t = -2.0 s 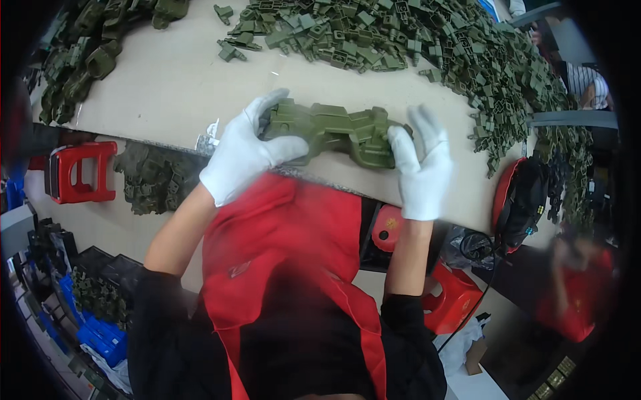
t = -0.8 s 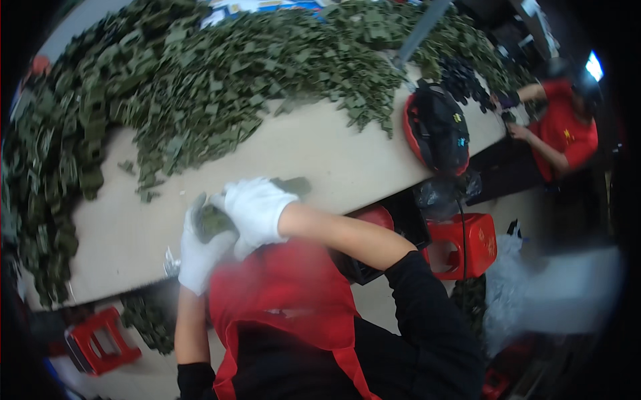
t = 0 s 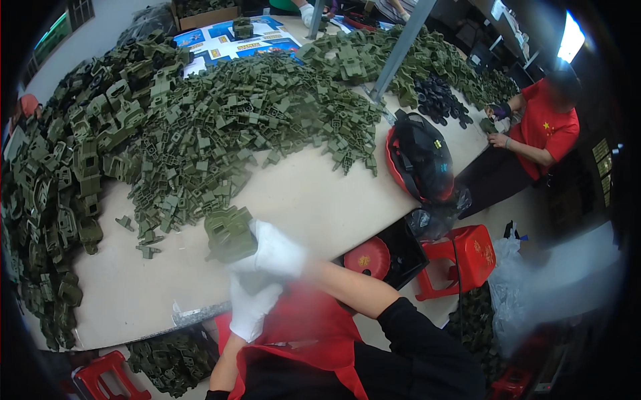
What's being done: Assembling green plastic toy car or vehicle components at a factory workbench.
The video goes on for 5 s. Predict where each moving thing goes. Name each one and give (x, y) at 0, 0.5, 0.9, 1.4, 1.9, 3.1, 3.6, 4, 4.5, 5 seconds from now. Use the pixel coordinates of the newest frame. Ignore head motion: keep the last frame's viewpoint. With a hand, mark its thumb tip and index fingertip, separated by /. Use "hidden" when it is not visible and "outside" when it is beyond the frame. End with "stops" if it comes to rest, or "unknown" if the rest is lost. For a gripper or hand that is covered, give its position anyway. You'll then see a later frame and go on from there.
assembled green toy vehicle body: (236, 245) (314, 52) hidden hidden hidden hidden hidden hidden hidden hidden
green toy body half shell: hidden hidden hidden (120, 165) (237, 223) (222, 239) (197, 256) (211, 241) (213, 242) (203, 241)
green toy body half shell: hidden hidden hidden (112, 160) (217, 215) (236, 229) (228, 203) stops
small green plastic connector: hidden hidden hidden hidden hidden hidden hidden (255, 151) (208, 211) (198, 220)
left hand: (276, 285)/(255, 259) (232, 280)/(207, 261) (257, 279)/(240, 260) (252, 274)/(243, 259) (189, 272)/(153, 260) (262, 261)/(210, 223) (163, 278)/(193, 229) (216, 239)/(203, 216) (225, 241)/(194, 216) (228, 242)/(192, 221)
right hand: (227, 266)/(225, 228) (324, 64)/(317, 42) (220, 87)/(225, 76) (123, 136)/(125, 124) (232, 151)/(232, 153) (261, 257)/(241, 204) (241, 208)/(237, 173) (244, 169)/(247, 153) (211, 215)/(216, 203) (204, 220)/(210, 213)

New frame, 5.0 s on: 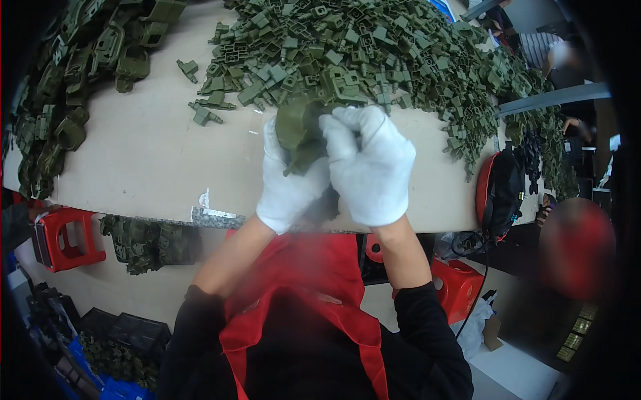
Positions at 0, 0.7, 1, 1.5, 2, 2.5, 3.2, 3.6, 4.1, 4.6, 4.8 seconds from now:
green toy body half shell: (301, 138) (304, 142) (299, 139) (297, 148) (290, 144) (291, 143) (297, 148) (293, 143) (302, 147) (304, 154) (301, 154)
green toy body half shell: (348, 100) (348, 100) (348, 100) (348, 100) (348, 100) (348, 100) (348, 100) (348, 100) (383, 123) (316, 145) (311, 144)
small green plastic connector: hidden hidden (377, 97) (342, 164) (360, 188) (338, 179) (333, 176) (323, 170) (334, 173) hidden hidden
small green plastic connector: hidden hidden hidden (366, 227) (392, 176) (420, 146) stops
left hand: (331, 156)/(301, 107) (325, 154)/(293, 103) (302, 132)/(304, 108) (298, 137)/(301, 119) (297, 131)/(299, 112) (295, 139)/(297, 118) (308, 153)/(300, 121) (295, 136)/(298, 123) (258, 130)/(284, 100) (284, 166)/(289, 105) (316, 165)/(275, 101)
right hand: (331, 117)/(343, 114) (339, 101)/(345, 94) (381, 104)/(387, 96) (360, 177)/(361, 167) (368, 202)/(377, 203) (344, 192)/(351, 187) (333, 192)/(338, 190) (334, 176)/(338, 166) (388, 107)/(387, 92) (337, 138)/(333, 121) (342, 140)/(334, 123)

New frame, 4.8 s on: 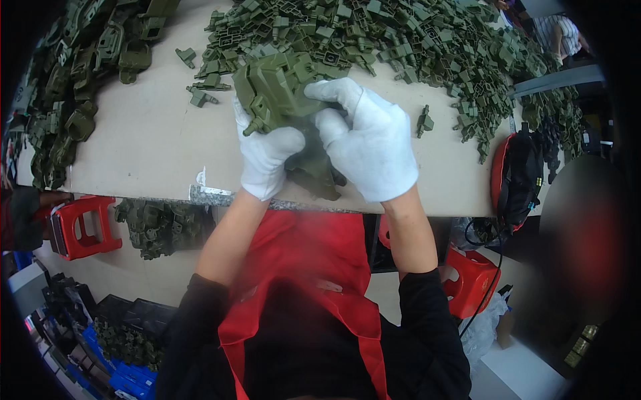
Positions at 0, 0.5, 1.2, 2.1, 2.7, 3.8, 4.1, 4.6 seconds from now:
green toy body half shell: (288, 128) (261, 118) (363, 144) (374, 172) (356, 188) (355, 167) (351, 163) (355, 171)
green toy body half shell: (296, 116) (271, 109) (369, 124) (389, 153) (371, 169) (362, 147) (358, 144) (361, 152)
left hand: (299, 136)/(265, 79) (253, 106)/(271, 84) (337, 159)/(345, 99) (353, 204)/(364, 150) (341, 226)/(345, 173) (345, 191)/(329, 143) (341, 188)/(319, 136) (359, 197)/(328, 143)
right hand: (328, 110)/(318, 93) (315, 157)/(327, 101) (365, 164)/(373, 104) (373, 208)/(404, 154) (367, 204)/(385, 165) (352, 188)/(380, 172) (352, 185)/(380, 177) (376, 173)/(389, 180)

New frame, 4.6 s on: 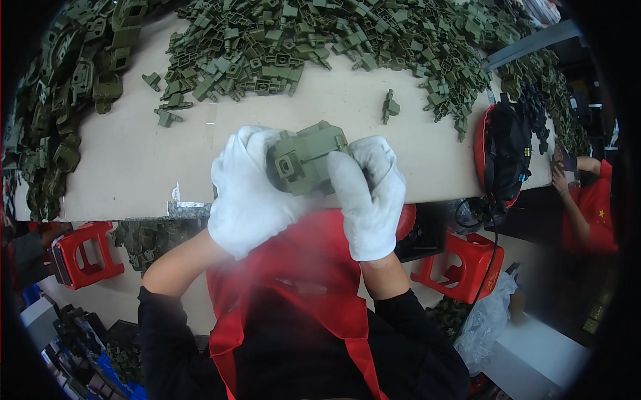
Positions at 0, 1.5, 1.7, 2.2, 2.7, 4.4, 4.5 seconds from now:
green toy body half shell: (311, 167) (305, 161) (312, 171) (311, 192) (302, 176) (316, 189) (315, 187)
green toy body half shell: (306, 146) (300, 139) (310, 149) (307, 170) (300, 156) (313, 169) (311, 167)
left hand: (322, 193)/(283, 144) (310, 192)/(284, 146) (307, 202)/(290, 147) (302, 228)/(285, 171) (304, 208)/(285, 167) (303, 216)/(294, 157) (304, 216)/(295, 157)
right hand: (330, 165)/(345, 171) (322, 155)/(344, 124) (306, 197)/(314, 125) (320, 221)/(321, 168) (315, 184)/(319, 138) (337, 180)/(334, 147) (336, 179)/(334, 147)

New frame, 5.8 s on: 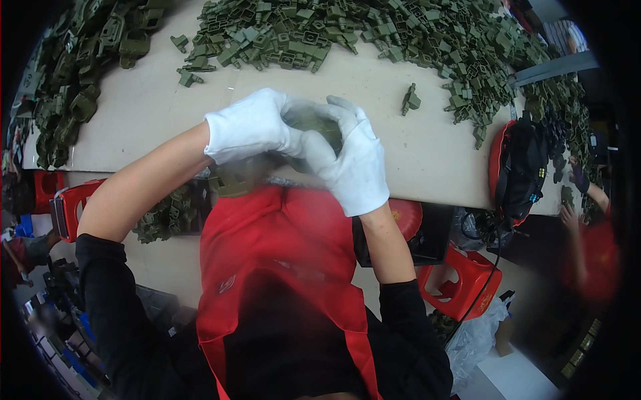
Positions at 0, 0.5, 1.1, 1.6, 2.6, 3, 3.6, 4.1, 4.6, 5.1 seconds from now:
green toy body half shell: (292, 152) (298, 156) (272, 161) (293, 161) (276, 168) (286, 171) (321, 128) (283, 127) (276, 126) (274, 138)
green toy body half shell: (306, 126) (312, 131) (277, 148) (306, 132) (291, 145) (304, 147) (321, 111) (282, 110) (275, 108) (277, 121)
left hand: (309, 152)/(321, 117) (312, 159)/(316, 119) (302, 139)/(316, 126) (308, 155)/(315, 121) (297, 173)/(289, 141) (309, 177)/(294, 161) (254, 143)/(250, 65) (271, 134)/(268, 87) (278, 144)/(270, 89) (277, 155)/(275, 109)
right hand: (313, 139)/(330, 102) (328, 145)/(328, 119) (317, 139)/(310, 122) (320, 146)/(319, 121) (319, 152)/(317, 134) (329, 169)/(318, 131) (376, 134)/(377, 107) (301, 122)/(296, 94) (286, 126)/(283, 93) (290, 168)/(287, 106)

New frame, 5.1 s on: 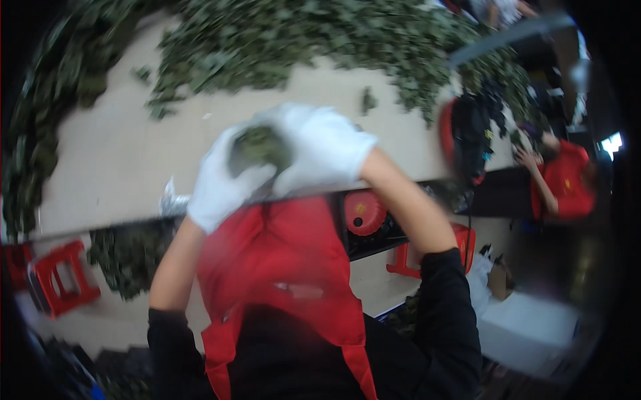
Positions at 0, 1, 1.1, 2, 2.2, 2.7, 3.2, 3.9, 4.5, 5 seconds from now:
green toy body half shell: (260, 156) (320, 132) (321, 137) (330, 135) (327, 145) (321, 118) outside hidden hidden hidden
green toy body half shell: (260, 140) (321, 113) (322, 118) (330, 118) (326, 129) (325, 104) outside hidden hidden hidden
green toy body half shell: hidden hidden hidden hidden hidden hidden hidden (130, 34) (247, 47) (249, 73)
green toy body half shell: hidden hidden hidden hidden hidden hidden hidden (133, 24) (276, 38) (274, 53)
left hand: (267, 172)/(255, 129) (320, 151)/(312, 132) (327, 150)/(314, 135) (296, 188)/(289, 115) (292, 195)/(292, 122) (274, 132)/(258, 85) (268, 104)/(244, 60) (270, 98)/(263, 81) (274, 87)/(238, 35) (218, 65)/(257, 48)
right hand: (283, 180)/(267, 124) (330, 133)/(330, 102) (330, 138)/(330, 110) (361, 127)/(370, 91) (339, 165)/(350, 117) (339, 132)/(361, 94) outside (131, 4)/outside (271, 97)/(287, 48) (292, 76)/(312, 51)

